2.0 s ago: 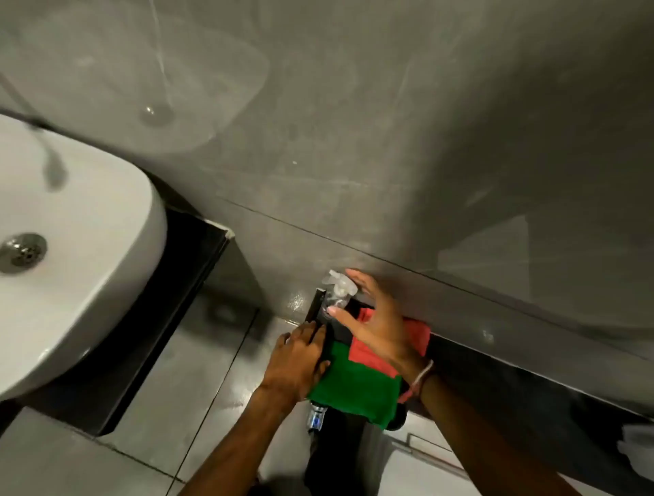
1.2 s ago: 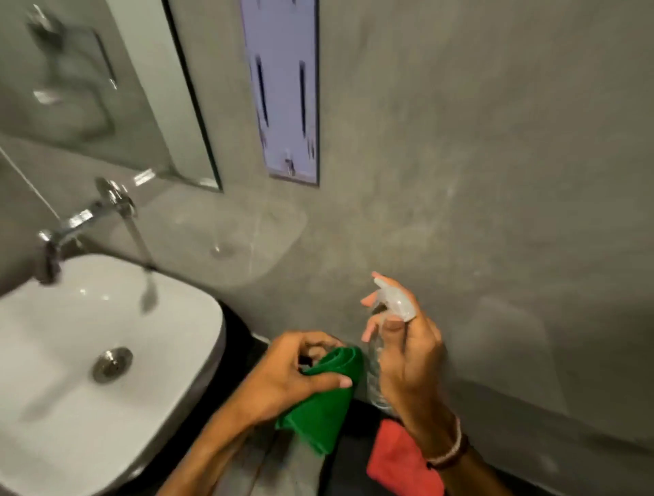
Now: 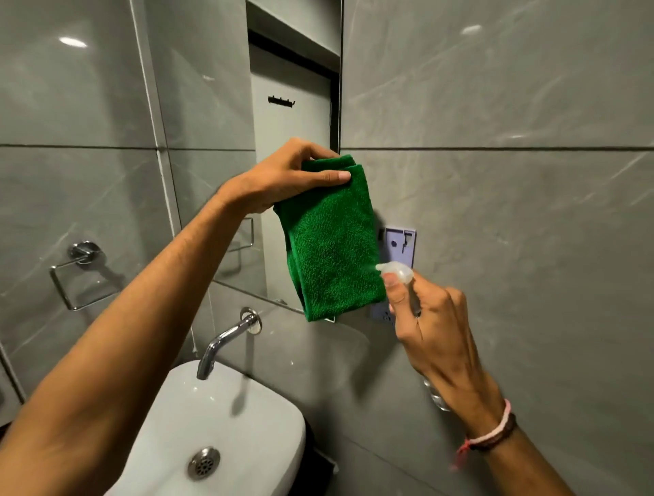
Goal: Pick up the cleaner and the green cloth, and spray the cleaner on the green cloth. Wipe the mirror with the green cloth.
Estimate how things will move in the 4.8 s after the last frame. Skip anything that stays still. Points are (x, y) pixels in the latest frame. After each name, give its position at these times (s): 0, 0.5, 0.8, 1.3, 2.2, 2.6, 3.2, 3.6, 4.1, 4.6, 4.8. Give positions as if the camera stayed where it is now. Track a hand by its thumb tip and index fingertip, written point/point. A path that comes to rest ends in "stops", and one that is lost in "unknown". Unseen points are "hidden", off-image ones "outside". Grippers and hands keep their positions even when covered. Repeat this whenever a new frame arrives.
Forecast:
clear spray bottle: (412, 322) (450, 481) outside outside hidden hidden hidden hidden hidden hidden hidden
green cloth: (329, 240) (359, 333) (358, 425) (352, 427) (241, 106) outside (172, 111) outside (190, 146) (286, 63) (308, 45)
left hand: (348, 176)/(354, 181) (374, 269)/(381, 269) (369, 366)/(374, 367) (360, 385)/(372, 377) (203, 77)/(243, 78) outside (168, 91)/(150, 93) outside (187, 135)/(170, 121) (311, 53)/(289, 15) (333, 59)/(327, 16)
right hand: (393, 270)/(378, 273) (441, 404)/(434, 413) outside outside (314, 77)/(329, 66) (359, 39)/outside (349, 22)/outside (347, 35)/outside (350, 51)/outside (348, 41)/outside (355, 73)/(369, 5)

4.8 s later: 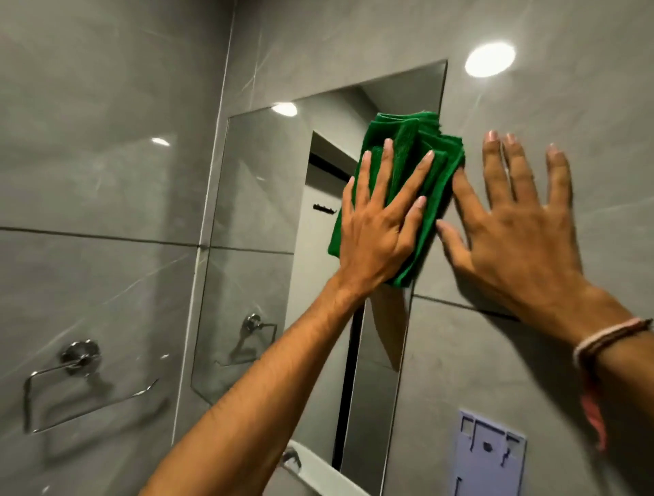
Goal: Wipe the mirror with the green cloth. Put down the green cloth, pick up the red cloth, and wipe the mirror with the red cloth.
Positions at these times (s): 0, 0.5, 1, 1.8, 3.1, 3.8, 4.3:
green cloth: (399, 189) (262, 416) (386, 210) hidden hidden hidden hidden
red cloth: hidden hidden hidden hidden outside outside (368, 304)
left hand: (417, 202)/(415, 161) (253, 400)/(231, 397) (397, 191)/(361, 166) outside outside outside (307, 269)/(337, 251)
right hand: (445, 220)/(466, 158) (433, 227)/(459, 164) (504, 229)/(532, 154) outside outside outside (509, 271)/(523, 219)

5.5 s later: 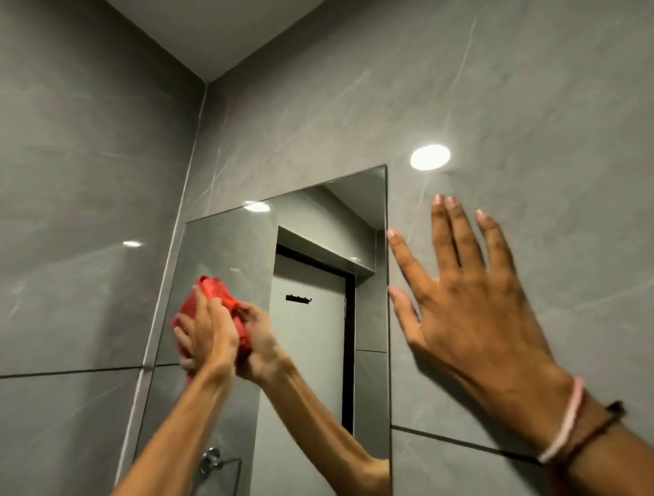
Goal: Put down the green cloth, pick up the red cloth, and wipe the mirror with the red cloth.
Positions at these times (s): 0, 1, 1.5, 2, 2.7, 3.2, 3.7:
red cloth: (213, 319) (206, 415) outside outside (523, 108) outside hidden
left hand: (210, 300)/(193, 286) (204, 395)/(179, 377) unknown

